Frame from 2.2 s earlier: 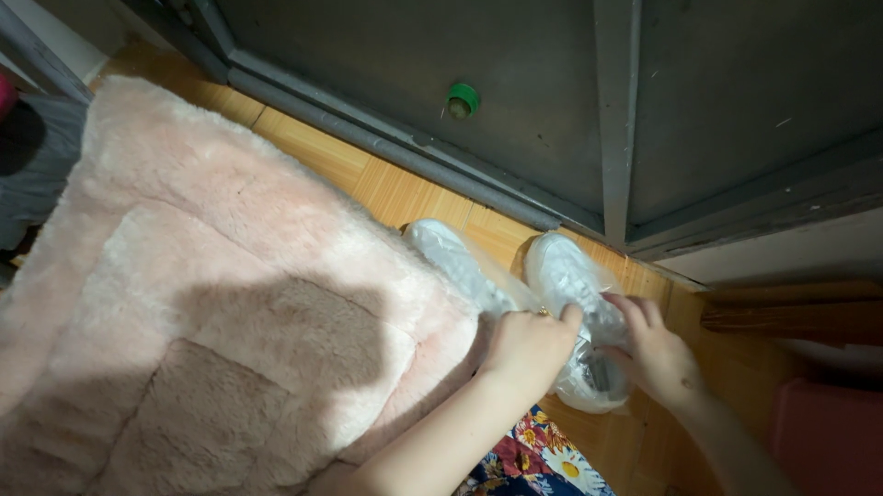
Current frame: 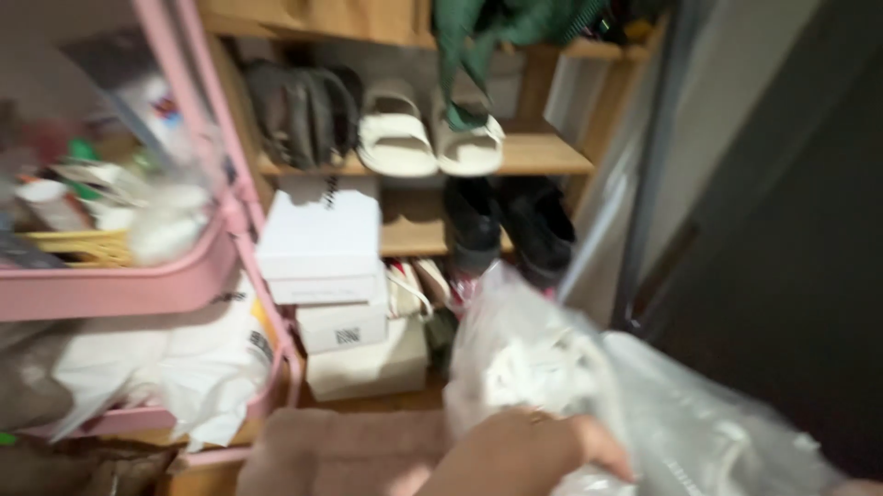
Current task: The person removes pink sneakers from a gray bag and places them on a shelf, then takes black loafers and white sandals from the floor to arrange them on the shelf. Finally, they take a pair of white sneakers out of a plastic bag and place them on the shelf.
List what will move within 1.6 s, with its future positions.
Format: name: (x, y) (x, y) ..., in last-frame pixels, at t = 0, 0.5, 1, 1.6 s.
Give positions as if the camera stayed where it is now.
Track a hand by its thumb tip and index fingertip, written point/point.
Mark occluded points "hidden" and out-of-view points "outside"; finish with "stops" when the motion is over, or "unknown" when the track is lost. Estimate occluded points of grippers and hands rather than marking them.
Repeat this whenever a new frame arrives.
white sneaker in a clear plastic bag: (531, 379) (419, 373) (444, 311) (425, 231)
white sneaker in a clear plastic bag: (704, 427) (634, 399) (582, 378) (570, 379)
left hand: (586, 490)/(616, 471) (436, 458)/(436, 453) (447, 373)/(439, 370) (430, 254)/(429, 258)

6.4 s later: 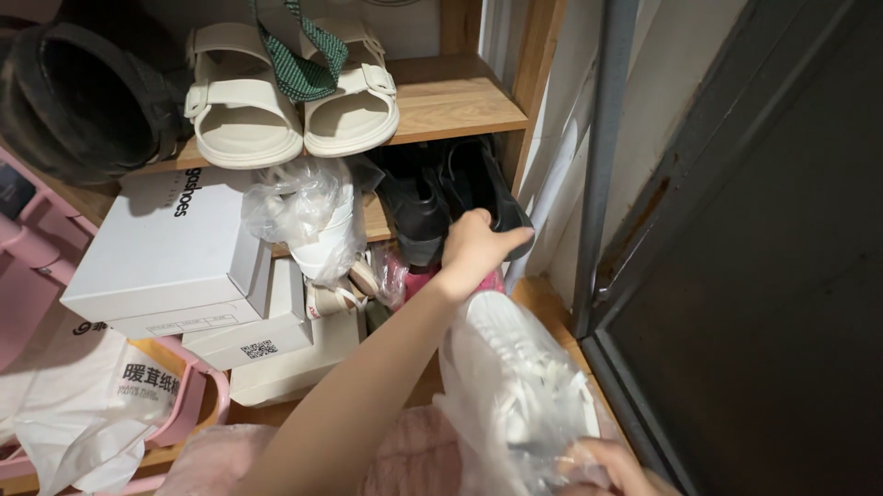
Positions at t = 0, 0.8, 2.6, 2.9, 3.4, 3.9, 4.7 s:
white sneaker in a clear plastic bag: (517, 393) (504, 390) (448, 42) stops
black leather loafer: (490, 193) (506, 204) stops
left hand: (529, 233)/(490, 232) (507, 231)/(486, 211) (322, 374)/(328, 367) (286, 385)/(291, 377) (282, 365)/(274, 342) outside outside
right hand: (582, 495)/(572, 454) (554, 481)/(549, 443) unknown

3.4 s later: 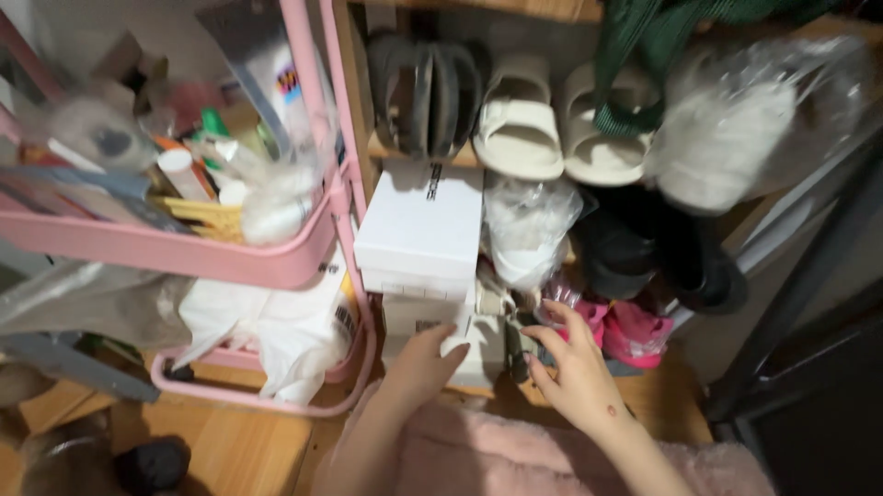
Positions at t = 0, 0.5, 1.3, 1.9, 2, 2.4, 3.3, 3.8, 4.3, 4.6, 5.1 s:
left hand: (465, 346)/(453, 325) (497, 99)/(500, 75) (516, 3)/outside (758, 42)/outside (801, 33)/outside outside (721, 14)/outside (716, 15)/outside (709, 21)/outside (706, 22)/outside (714, 23)/outside
right hand: (531, 358)/(529, 331) (650, 184)/(659, 127) (605, 38)/outside (792, 76)/outside (867, 60)/outside outside outside outside outside outside (878, 4)/outside

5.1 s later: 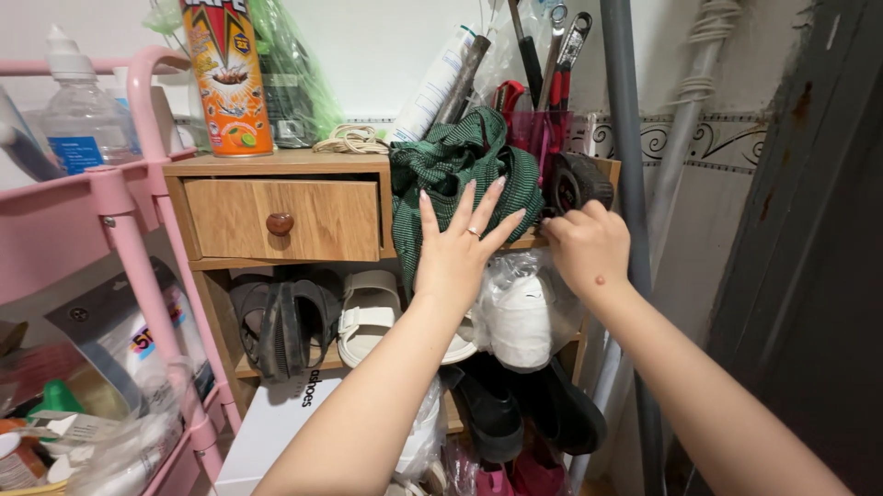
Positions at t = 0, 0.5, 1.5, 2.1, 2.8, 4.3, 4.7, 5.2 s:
left hand: (469, 248)/(524, 205) (470, 277)/(513, 226) (410, 471)/(400, 403) outside/(394, 483) outside outside outside outside
right hand: (551, 228)/(553, 227) (560, 245)/(542, 213) (448, 451)/(432, 419) outside/(447, 471) (401, 455)/(370, 418) (350, 370)/(336, 351) outside outside

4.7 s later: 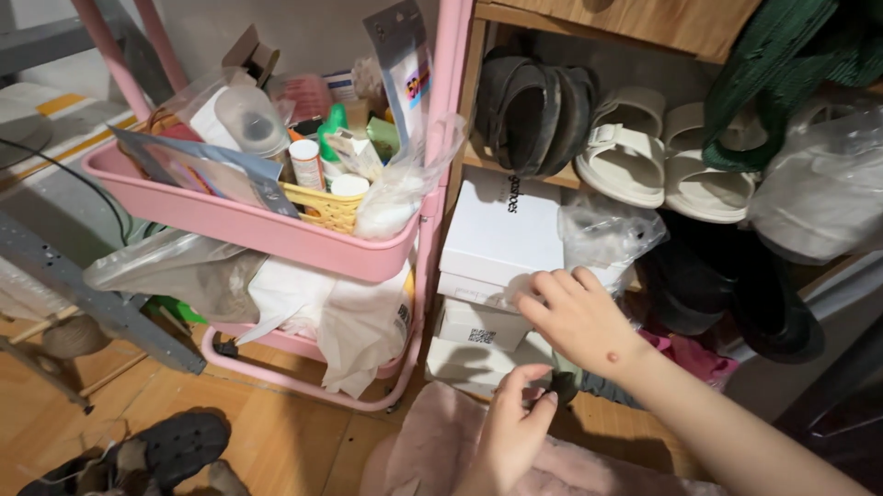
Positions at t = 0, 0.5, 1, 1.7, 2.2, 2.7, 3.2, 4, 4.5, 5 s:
black leather loafer: (773, 303) (773, 303) (773, 303) (773, 303) (773, 303) (790, 302) outside (455, 370) (252, 354) outside
left hand: (552, 398)/(546, 374) (538, 407)/(533, 384) (632, 408)/(627, 383) (677, 426)/(668, 401) (692, 393)/(679, 360) (741, 336)/(743, 274) (730, 337)/(730, 277) (666, 470)/(679, 416) outside (315, 485)/(271, 454)
right hand: (538, 313)/(525, 293) (552, 351)/(540, 320) (751, 365)/(769, 311) (776, 387)/(789, 330) (783, 371)/(805, 316) (805, 337)/(822, 341) outside unknown

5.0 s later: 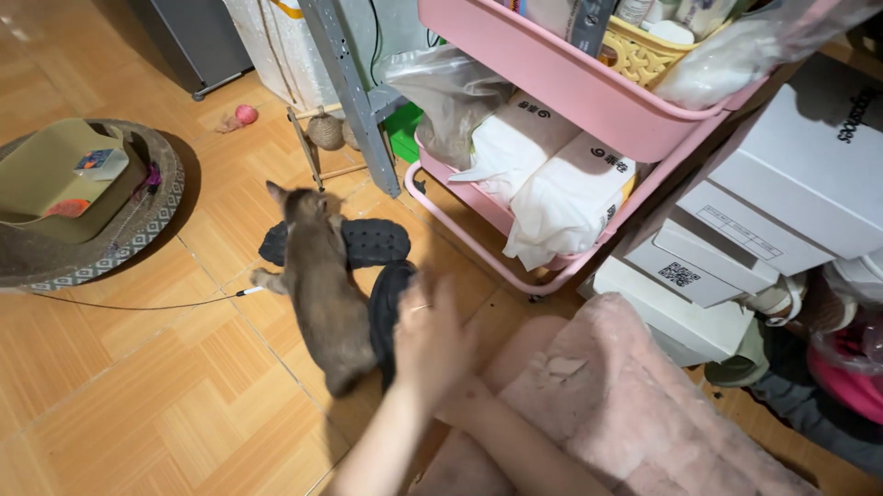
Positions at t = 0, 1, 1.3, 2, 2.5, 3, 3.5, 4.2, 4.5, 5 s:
black leather loafer: (390, 317) (427, 323) stops
black leather loafer: outside outside outside outside outside (758, 443) (368, 363) (351, 368) (368, 356) (368, 356)
left hand: (478, 325)/(452, 282) outside outside outside outside/(856, 443) (570, 381)/(598, 349) (324, 384)/(342, 364) (333, 393)/(325, 367) (361, 379)/(325, 356) (587, 303)/(596, 265)
right hand: (419, 379)/(412, 355) outside outside outside outside outside (413, 412)/(406, 380) (422, 396)/(423, 372) (440, 393)/(436, 368) (780, 377)/(745, 344)

